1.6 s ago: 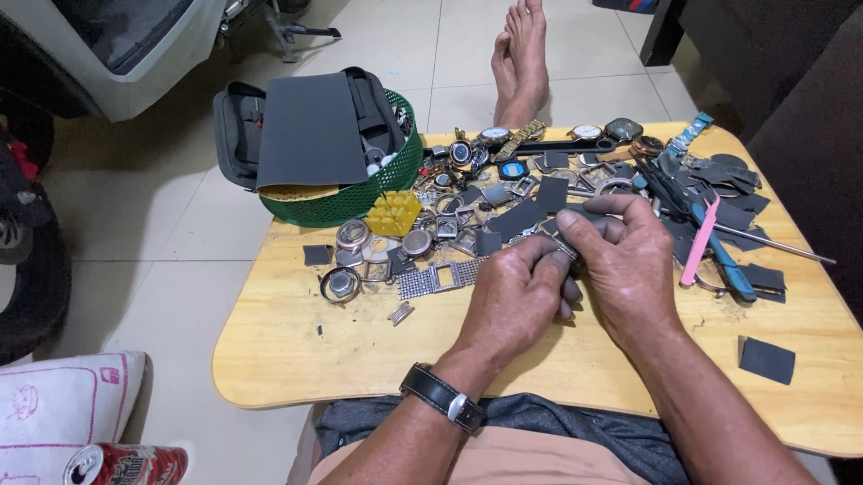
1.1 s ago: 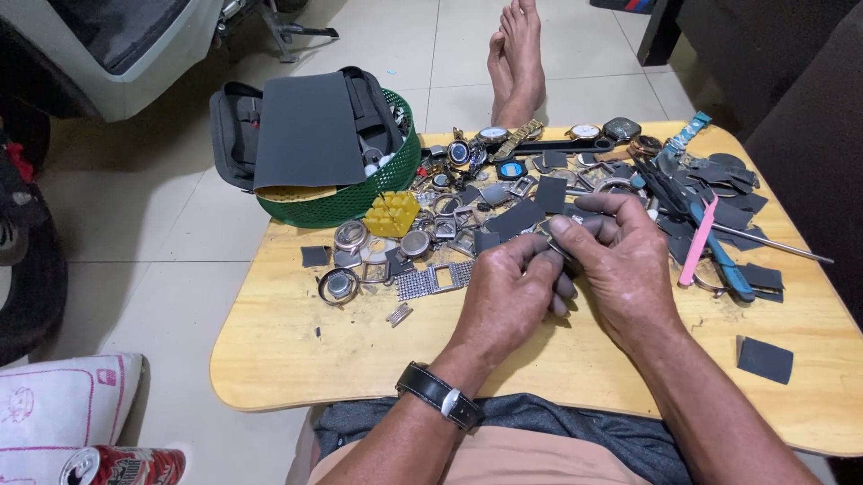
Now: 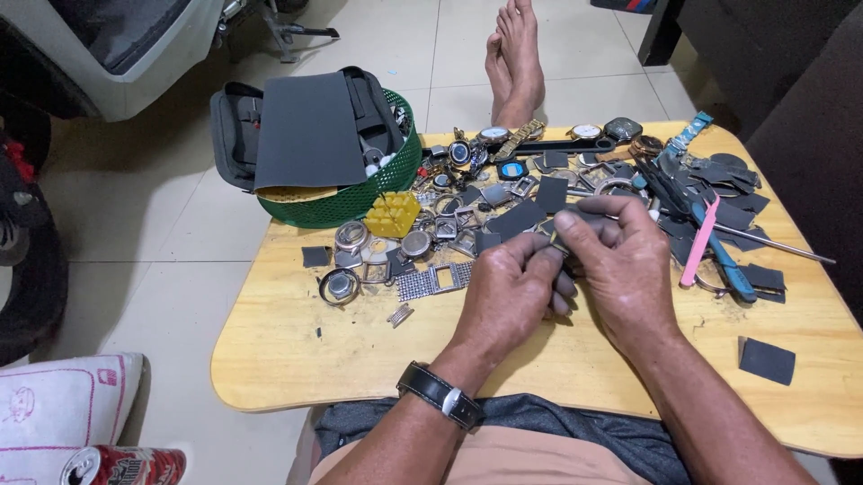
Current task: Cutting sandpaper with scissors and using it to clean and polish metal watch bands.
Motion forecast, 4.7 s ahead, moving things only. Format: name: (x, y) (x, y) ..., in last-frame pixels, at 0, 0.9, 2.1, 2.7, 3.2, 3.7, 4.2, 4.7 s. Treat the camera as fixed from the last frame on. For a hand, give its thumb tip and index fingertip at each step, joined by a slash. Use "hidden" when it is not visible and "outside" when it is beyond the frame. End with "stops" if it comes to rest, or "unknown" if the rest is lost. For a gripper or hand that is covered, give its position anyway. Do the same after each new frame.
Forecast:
left hand: (552, 257)/(571, 260) (548, 254)/(567, 263) (551, 262)/(567, 257) (560, 281)/(570, 254) (565, 278)/(572, 254) (555, 279)/(573, 263) stops
right hand: (564, 215)/(585, 202) (543, 226)/(577, 204) (551, 226)/(579, 197) (562, 216)/(586, 198) (565, 215)/(589, 197) (558, 222)/(589, 199) (572, 219)/(596, 199) (559, 223)/(586, 200)

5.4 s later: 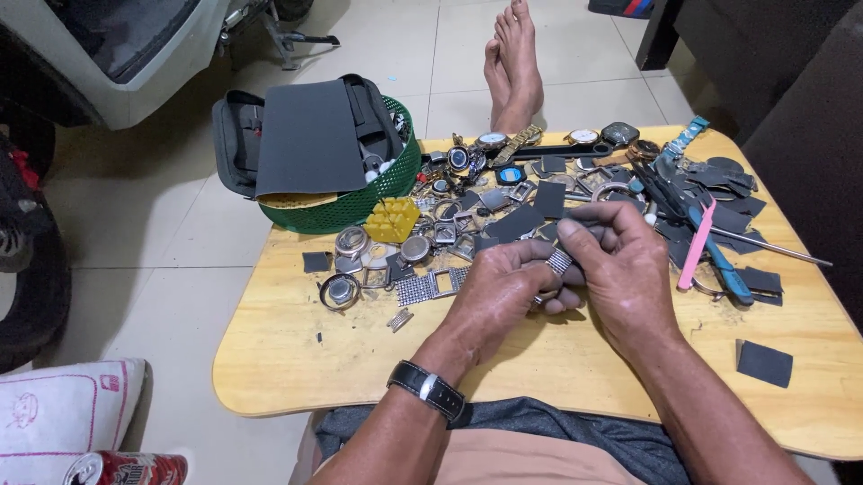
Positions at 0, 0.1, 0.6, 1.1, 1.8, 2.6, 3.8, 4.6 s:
left hand: (551, 285)/(566, 263) (548, 281)/(563, 259) (553, 287)/(569, 262) (546, 273)/(559, 252) (549, 276)/(558, 243) (554, 278)/(565, 249) (547, 281)/(563, 248) (540, 282)/(558, 250)
right hand: (566, 222)/(581, 208) (558, 226)/(569, 215) (578, 219)/(592, 205) (550, 236)/(573, 208) (540, 239)/(568, 204) (539, 241)/(567, 208) (573, 225)/(589, 203) (555, 230)/(581, 203)

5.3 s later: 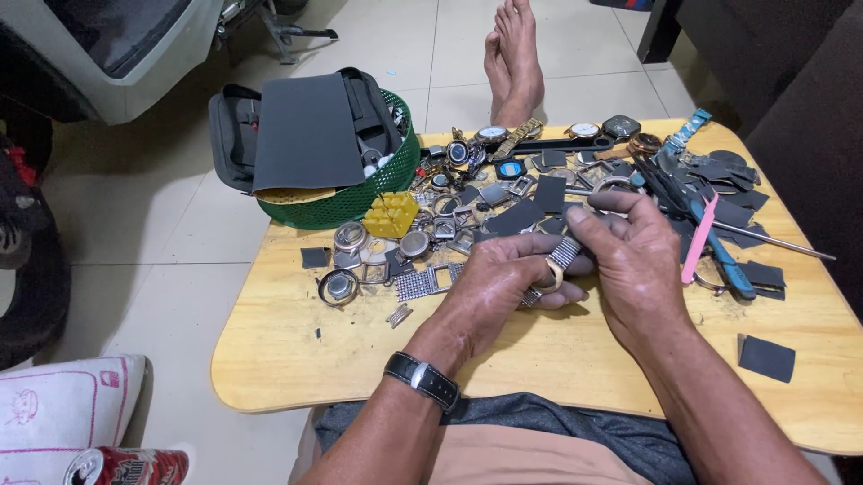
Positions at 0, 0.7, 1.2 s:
small folded gray sandpaper piece: (573, 230) (560, 236) (554, 239)
right hand: (577, 213)/(597, 198) (562, 222)/(570, 212) (562, 229)/(569, 214)

